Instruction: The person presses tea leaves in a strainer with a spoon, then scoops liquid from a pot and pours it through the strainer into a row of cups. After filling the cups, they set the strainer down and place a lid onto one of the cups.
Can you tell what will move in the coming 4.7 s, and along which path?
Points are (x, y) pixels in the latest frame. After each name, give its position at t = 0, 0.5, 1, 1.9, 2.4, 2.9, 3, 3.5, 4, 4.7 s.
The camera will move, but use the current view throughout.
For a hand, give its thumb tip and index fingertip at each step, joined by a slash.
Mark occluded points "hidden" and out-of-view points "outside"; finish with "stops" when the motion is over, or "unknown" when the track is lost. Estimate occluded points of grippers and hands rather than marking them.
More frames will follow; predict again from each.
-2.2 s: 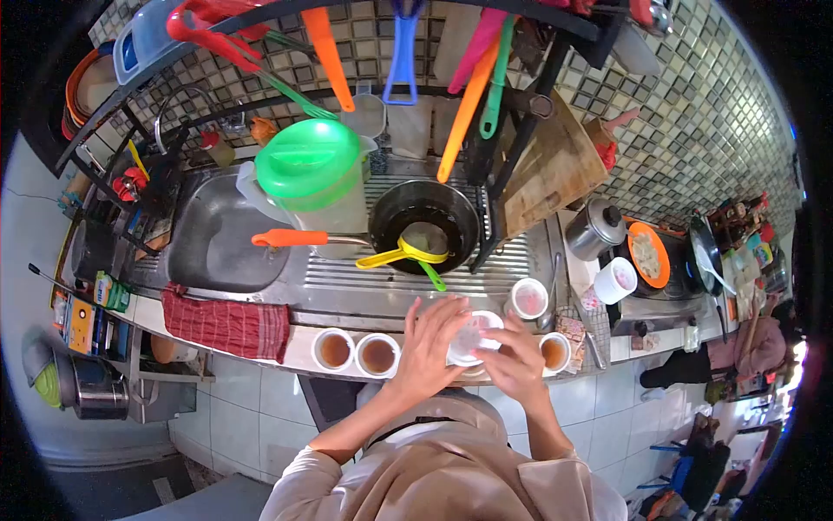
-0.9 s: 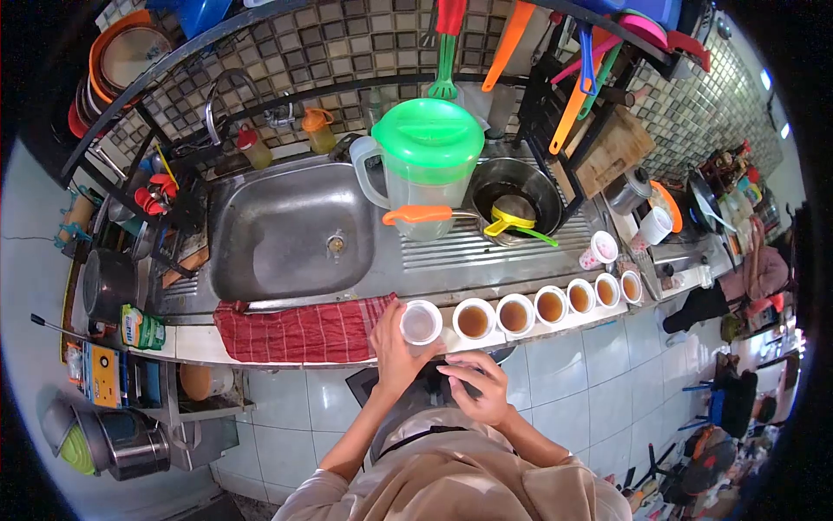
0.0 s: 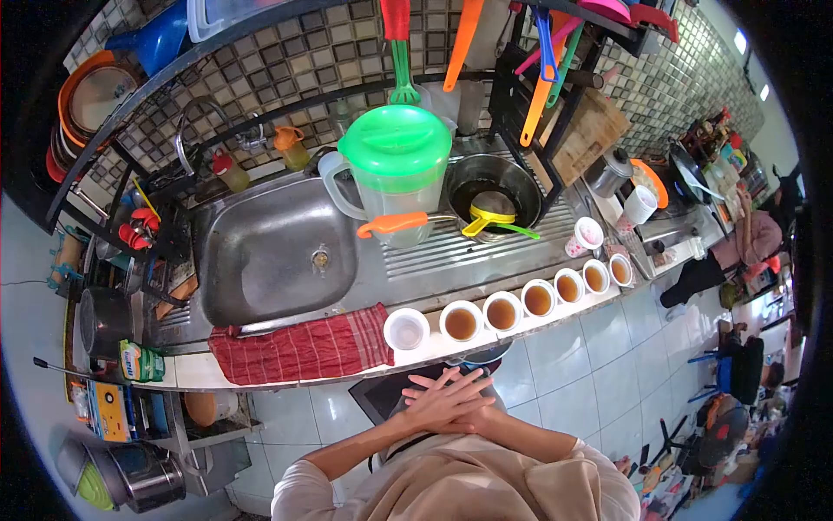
left hand: (469, 429)/(491, 396) (460, 423)/(473, 383) (459, 402)/(470, 370) (459, 391)/(458, 379) (425, 397)/(420, 390) (448, 397)/(450, 379) (455, 401)/(459, 381) (467, 389)/(485, 367) (489, 350)/(509, 317) (478, 237)/(475, 233)
right hand: (449, 370)/(412, 378) (475, 359)/(436, 369) (480, 353)/(449, 359) (448, 399)/(427, 381) (429, 401)/(431, 398) (420, 401)/(427, 399) (421, 403)/(428, 400) (439, 391)/(453, 398) (486, 343)/(487, 340) (553, 277)/(549, 273)

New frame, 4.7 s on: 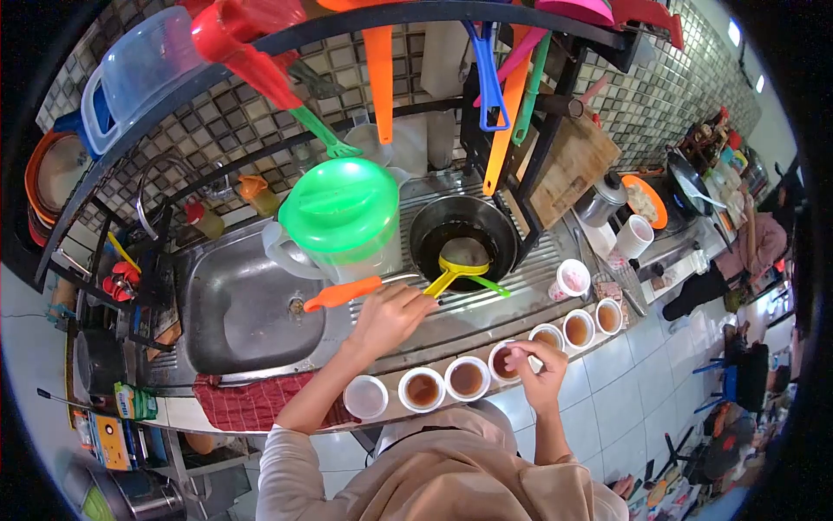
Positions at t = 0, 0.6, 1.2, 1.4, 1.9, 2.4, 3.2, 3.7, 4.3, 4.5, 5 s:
yellow mesh strainer: (458, 262) (459, 260) (453, 241) (448, 239) (439, 254) (425, 254) (428, 258) (428, 259) (431, 255) (438, 256) (429, 255)
green plastic ladle: (487, 283) (487, 283) (487, 283) (487, 283) (477, 270) (469, 254) (485, 249) (484, 250) (490, 249) (499, 252) (503, 249)
left hand: (430, 309)/(426, 305) (444, 300)/(442, 279) (429, 284)/(426, 269) (418, 285)/(417, 270) (401, 298)/(406, 283) (388, 300)/(393, 286) (392, 301)/(394, 285) (393, 302)/(396, 288) (387, 297)/(399, 286) (390, 299)/(404, 294) (394, 304)/(403, 295)
right hand: (516, 350)/(511, 346) (504, 330)/(501, 322) (505, 337)/(501, 331) (501, 334)/(499, 326) (494, 284)/(498, 267) (478, 269)/(490, 264) (510, 241)/(521, 246) (508, 243)/(518, 246) (511, 253)/(520, 252) (519, 254)/(528, 253) (542, 246)/(547, 247)

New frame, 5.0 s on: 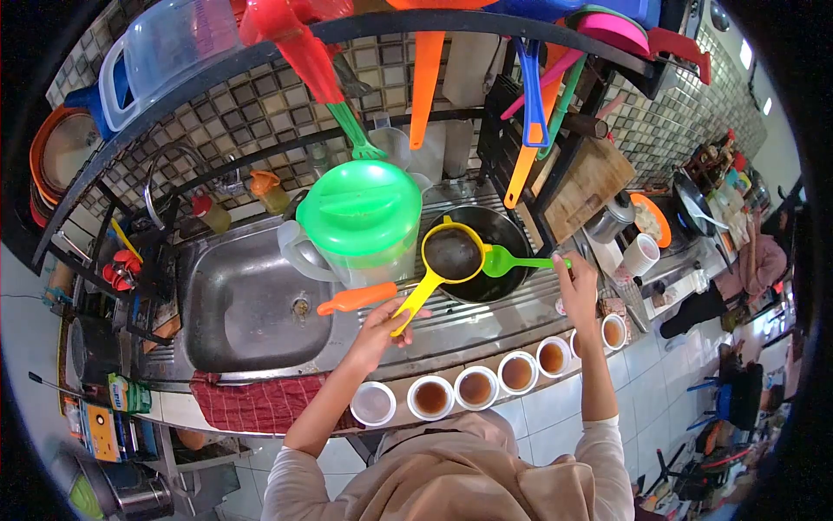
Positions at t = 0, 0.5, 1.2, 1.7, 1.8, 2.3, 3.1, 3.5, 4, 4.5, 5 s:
yellow mesh strainer: (444, 263) (452, 268) (459, 272) (460, 273) (461, 275) (453, 273) (402, 333) (366, 387) (360, 420) (368, 419) (368, 417)
green plastic ladle: (518, 262) (515, 269) (517, 275) (518, 279) (519, 279) (513, 277) (497, 283) (484, 286) (472, 301) (478, 292) (480, 259)
left hand: (411, 311)/(419, 302) (417, 330)/(422, 307) (421, 322)/(423, 298) (422, 322)/(420, 299) (423, 322)/(419, 299) (417, 318)/(423, 304) (389, 378)/(391, 378) (356, 431)/(362, 422) (366, 449)/(368, 443) (374, 449)/(381, 446) (374, 446)/(383, 442)
right hand: (558, 260)/(561, 262) (544, 268)/(550, 271) (536, 281)/(541, 281) (536, 284)/(542, 284) (536, 284)/(542, 284) (538, 284)/(543, 284) (533, 290)/(538, 289) (527, 295)/(531, 292) (519, 307)/(526, 304) (517, 292)/(526, 293) (491, 256)/(502, 256)

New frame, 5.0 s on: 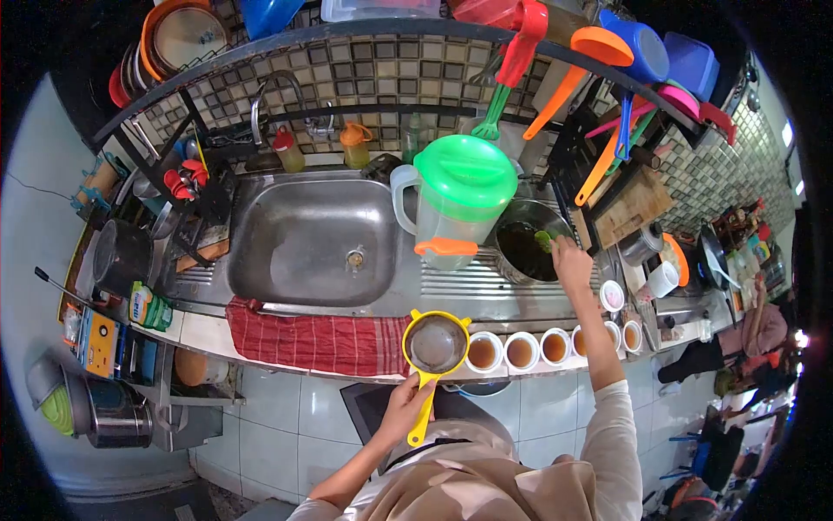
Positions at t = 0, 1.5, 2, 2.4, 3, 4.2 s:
green plastic ladle: (547, 241) (541, 256) (538, 259) (543, 247) (542, 244) (551, 237)
right hand: (553, 242)/(561, 245) (556, 255)/(564, 264) (569, 246)/(567, 261) (572, 239)/(573, 251) (556, 242)/(563, 250) (573, 241)/(578, 245)

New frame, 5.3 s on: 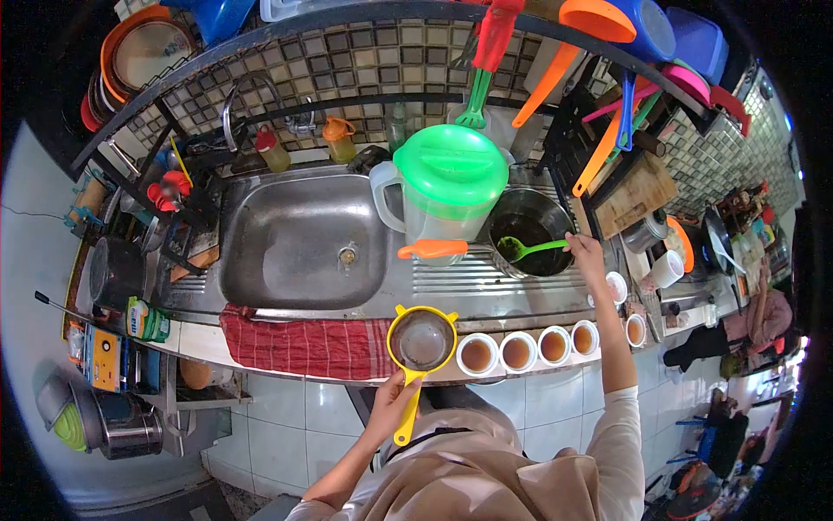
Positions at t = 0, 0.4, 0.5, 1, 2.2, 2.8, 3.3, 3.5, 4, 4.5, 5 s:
green plastic ladle: (530, 249) (541, 226) (534, 231) (522, 247) (547, 245) (534, 256) (538, 252) (538, 252) (539, 256) (543, 251) (544, 251)
right hand: (569, 234)/(567, 250) (563, 232)/(569, 239) (558, 236)/(565, 242) (555, 237)/(555, 247) (569, 244)/(575, 253) (566, 246)/(563, 261) (579, 242)/(575, 258) (581, 242)/(577, 258) (584, 243)/(579, 256) (589, 240)/(584, 253) (591, 238)/(586, 250)

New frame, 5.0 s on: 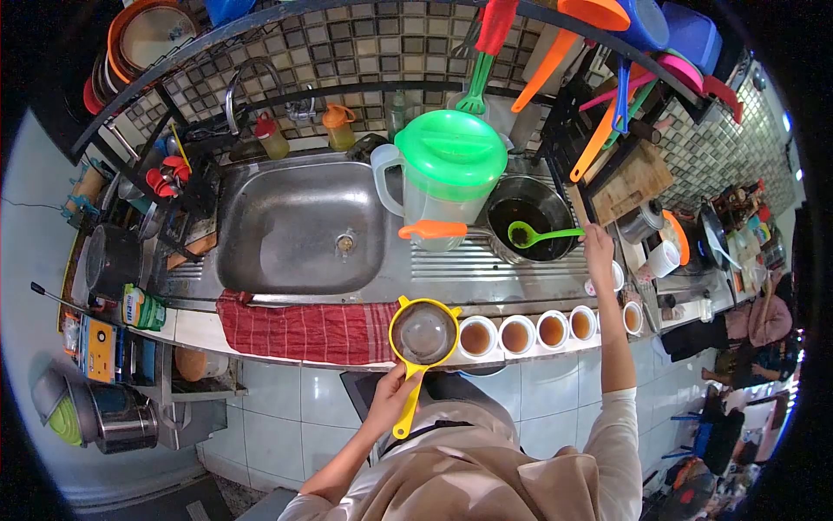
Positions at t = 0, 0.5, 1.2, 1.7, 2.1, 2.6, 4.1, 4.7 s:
green plastic ladle: (541, 236) (548, 234) (504, 261) (449, 313) (439, 336) (480, 312) (525, 230) (530, 232)
right hand: (589, 223)/(583, 235) (598, 215)/(593, 229) (567, 218)/(561, 234) (491, 287)/(500, 298) (477, 364)/(494, 360) (535, 338)/(539, 340) (561, 212)/(559, 226) (573, 217)/(570, 224)

